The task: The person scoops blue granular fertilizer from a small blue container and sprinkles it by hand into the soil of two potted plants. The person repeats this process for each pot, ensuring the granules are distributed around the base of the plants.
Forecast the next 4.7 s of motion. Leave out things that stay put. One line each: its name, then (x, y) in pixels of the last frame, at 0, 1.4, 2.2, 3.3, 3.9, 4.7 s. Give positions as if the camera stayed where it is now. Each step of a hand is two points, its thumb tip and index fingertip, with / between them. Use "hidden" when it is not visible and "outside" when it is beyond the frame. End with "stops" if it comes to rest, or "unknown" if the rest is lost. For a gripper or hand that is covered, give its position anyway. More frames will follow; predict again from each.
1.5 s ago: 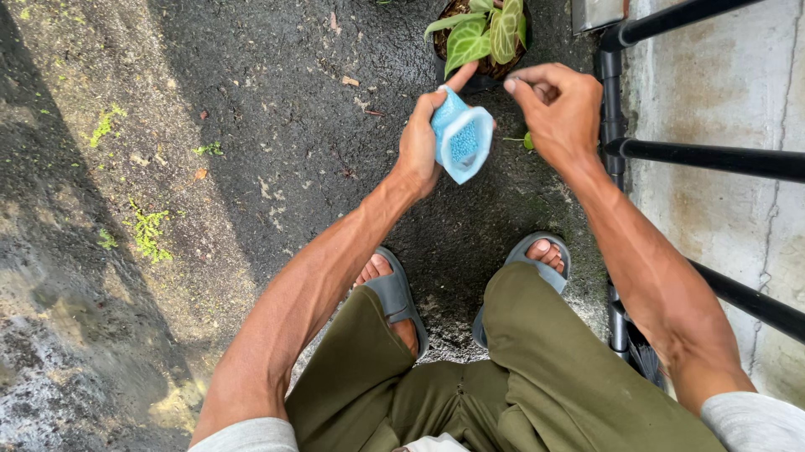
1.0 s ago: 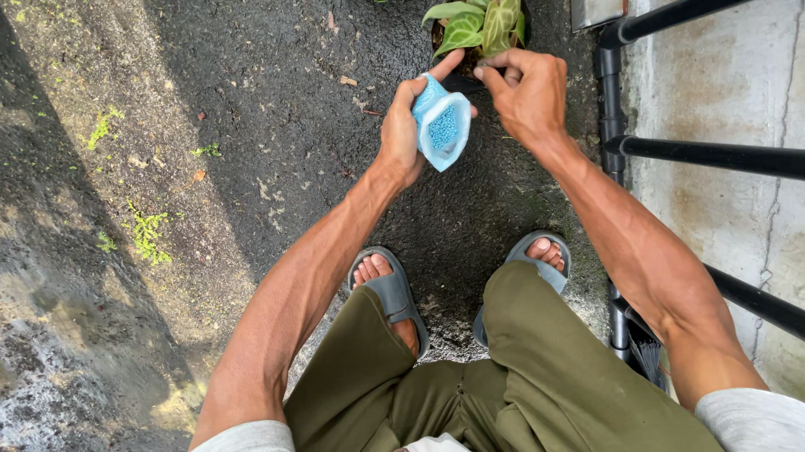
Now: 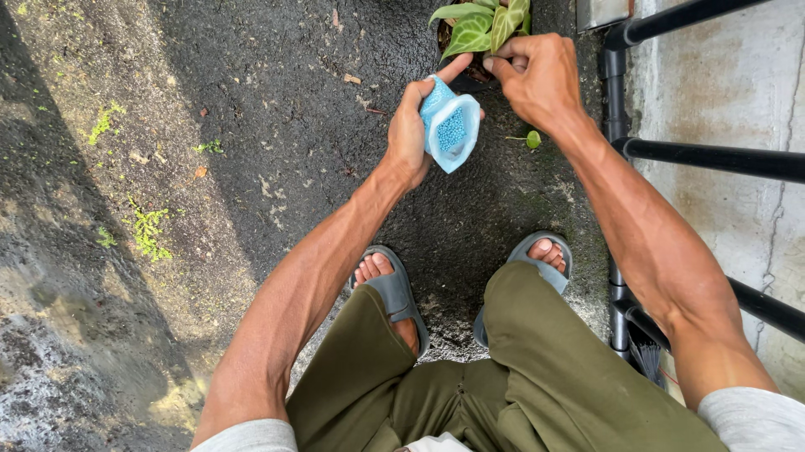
small plastic bag of blue fertilizer granules: (450, 127) (455, 132) (422, 123) (453, 149) (454, 125) (456, 125)
black pot with veined green-leaf plant: (483, 36) (483, 36) (484, 42) (503, 55) stops
left hand: (427, 82)/(465, 56) (433, 87)/(472, 65) (395, 89)/(435, 79) (433, 109)/(473, 114) (434, 81)/(478, 81) (433, 82)/(477, 82)
right hand: (491, 62)/(496, 61) (518, 42)/(521, 41) (488, 84)/(485, 83) (551, 70)/(545, 69) (523, 97)/(522, 91) (522, 87)/(521, 81)

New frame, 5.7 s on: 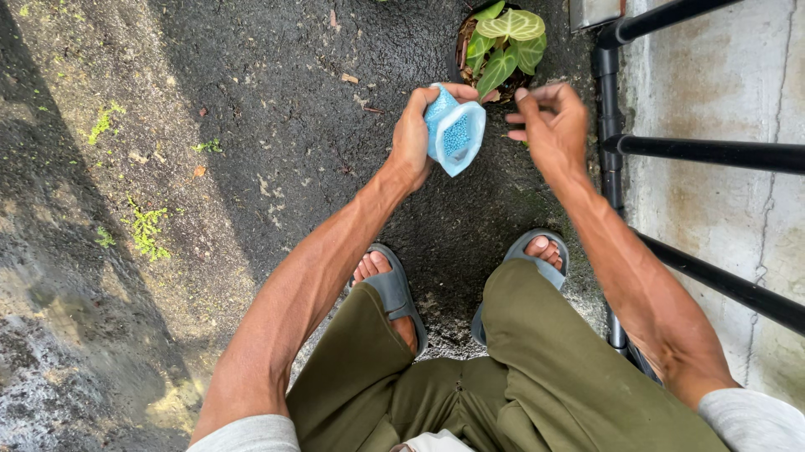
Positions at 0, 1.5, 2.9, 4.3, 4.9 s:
small plastic bag of blue fertilizer granules: (454, 132) (444, 132) (459, 141) stops
left hand: (431, 90)/(470, 94) (418, 98)/(452, 103) (439, 110)/(468, 120) stops
right hand: (524, 94)/(529, 89) (507, 87)/(508, 80) (469, 156)/(464, 137) (532, 62)/(536, 60) (527, 62)/(531, 62)

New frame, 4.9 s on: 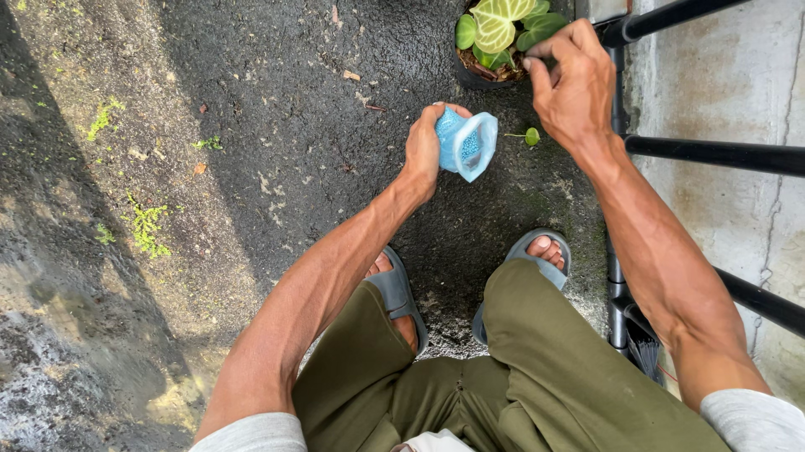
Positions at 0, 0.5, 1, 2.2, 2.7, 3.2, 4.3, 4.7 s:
small plastic bag of blue fertilizer granules: (467, 143) (466, 143) (465, 143) (464, 127) (464, 135) (475, 147) (474, 121) (461, 113)
left hand: (437, 108)/(469, 118) (436, 109)/(467, 119) (436, 109)/(467, 119) (437, 82)/(466, 100) (433, 92)/(461, 109) (450, 98)/(476, 120) (448, 72)/(480, 90) (438, 66)/(471, 80)
right hand: (532, 60)/(536, 59) (530, 58)/(529, 51) (519, 65)/(521, 58) (529, 74)/(529, 69) (519, 72)/(518, 67) (529, 54)/(528, 50) (510, 68)/(519, 69) (506, 76)/(505, 75)

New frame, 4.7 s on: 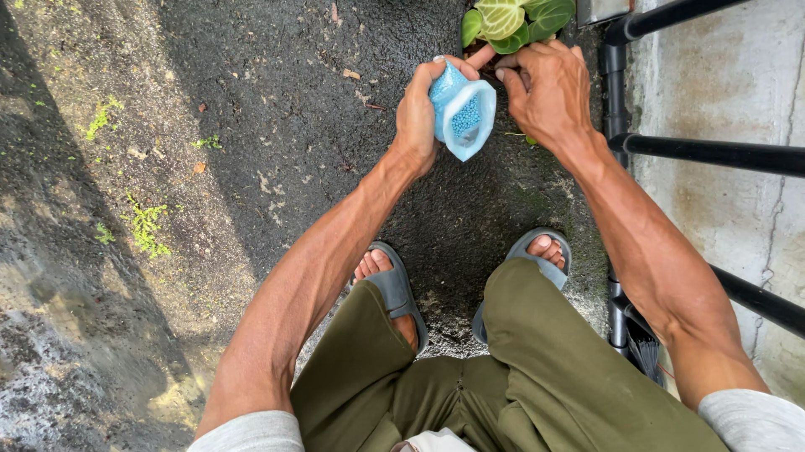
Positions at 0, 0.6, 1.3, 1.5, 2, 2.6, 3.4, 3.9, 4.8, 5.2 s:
small plastic bag of blue fertilizer granules: (462, 112) (462, 112) (461, 136) (453, 136) (460, 141) (452, 135) (467, 145) (468, 141) (472, 118) (455, 102)
black pot with veined green-leaf plant: (507, 34) (507, 34) (507, 34) (507, 34) (501, 41) (490, 42) stops
left hand: (438, 65)/(472, 79) (437, 65)/(472, 80) (439, 90)/(470, 107) (430, 96)/(459, 110) (437, 101)/(466, 116) (426, 103)/(453, 111) (444, 111)/(473, 122) (434, 100)/(473, 95) (444, 76)/(479, 68) (427, 66)/(469, 56)
right hand: (507, 74)/(506, 73) (518, 56)/(518, 66) (528, 65)/(528, 78) (536, 62)/(535, 69) (544, 11)/(542, 15) (499, 129)/(500, 124) (474, 158)/(471, 139) (539, 109)/(538, 103) (529, 78)/(528, 74) (506, 73)/(504, 69)

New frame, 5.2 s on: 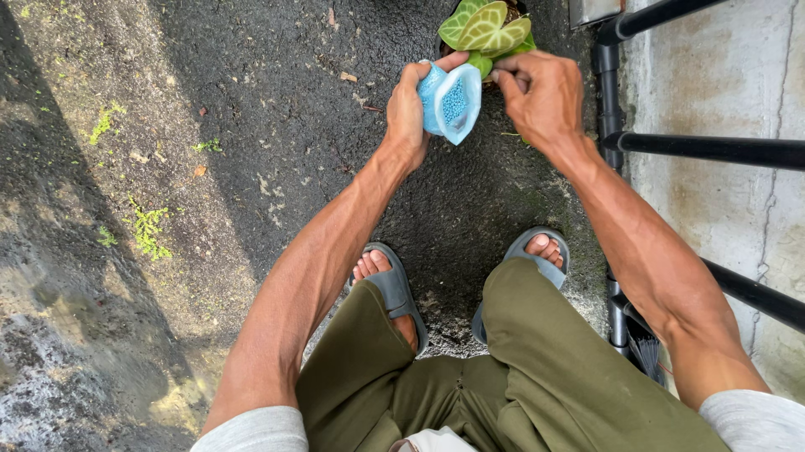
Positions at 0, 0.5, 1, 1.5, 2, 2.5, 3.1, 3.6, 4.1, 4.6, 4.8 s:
small plastic bag of blue fertilizer granules: (450, 103) (453, 105) (453, 106) (452, 109) (438, 125) (450, 127) (458, 132) (447, 133) (463, 114) (475, 137) (475, 152)
black pot with veined green-leaf plant: (484, 41) (484, 41) (484, 41) (484, 41) (485, 45) (506, 29) (517, 25) stops
left hand: (422, 68)/(464, 58) (425, 69)/(467, 60) (425, 72)/(466, 61) (424, 75)/(465, 67) (410, 94)/(448, 93) (424, 94)/(461, 95) (434, 93)/(465, 105) (429, 86)/(461, 104) (430, 84)/(458, 91) (445, 85)/(476, 108) (453, 91)/(483, 112)
right hand: (500, 74)/(499, 70) (502, 73)/(499, 72) (508, 65)/(507, 66) (513, 67)/(517, 66) (509, 73)/(507, 79) (543, 46)/(538, 58) (531, 103)/(531, 111) (512, 127)/(513, 103) (468, 153)/(473, 141) (489, 140)/(499, 97) (484, 142)/(480, 118)

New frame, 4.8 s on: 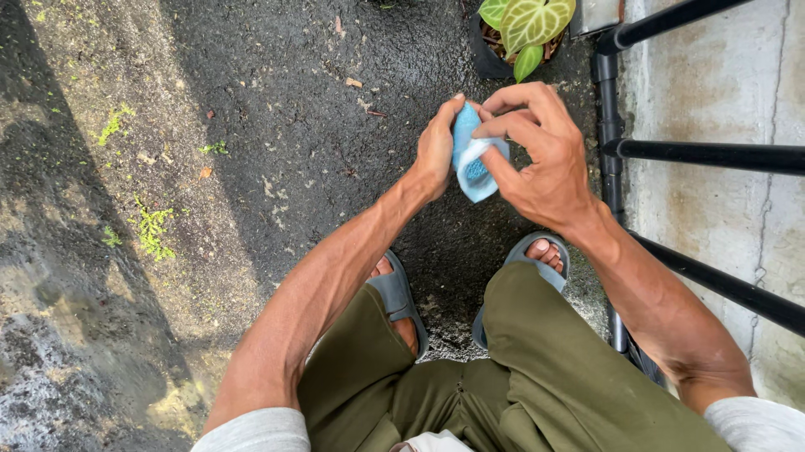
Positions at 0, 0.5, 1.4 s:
small plastic bag of blue fertilizer granules: (477, 156) (463, 148) (449, 152)
left hand: (456, 97)/(485, 118) (444, 95)/(479, 118) (442, 93)/(469, 122)
right hand: (487, 146)/(482, 122) (520, 122)/(536, 122) (511, 132)/(514, 146)

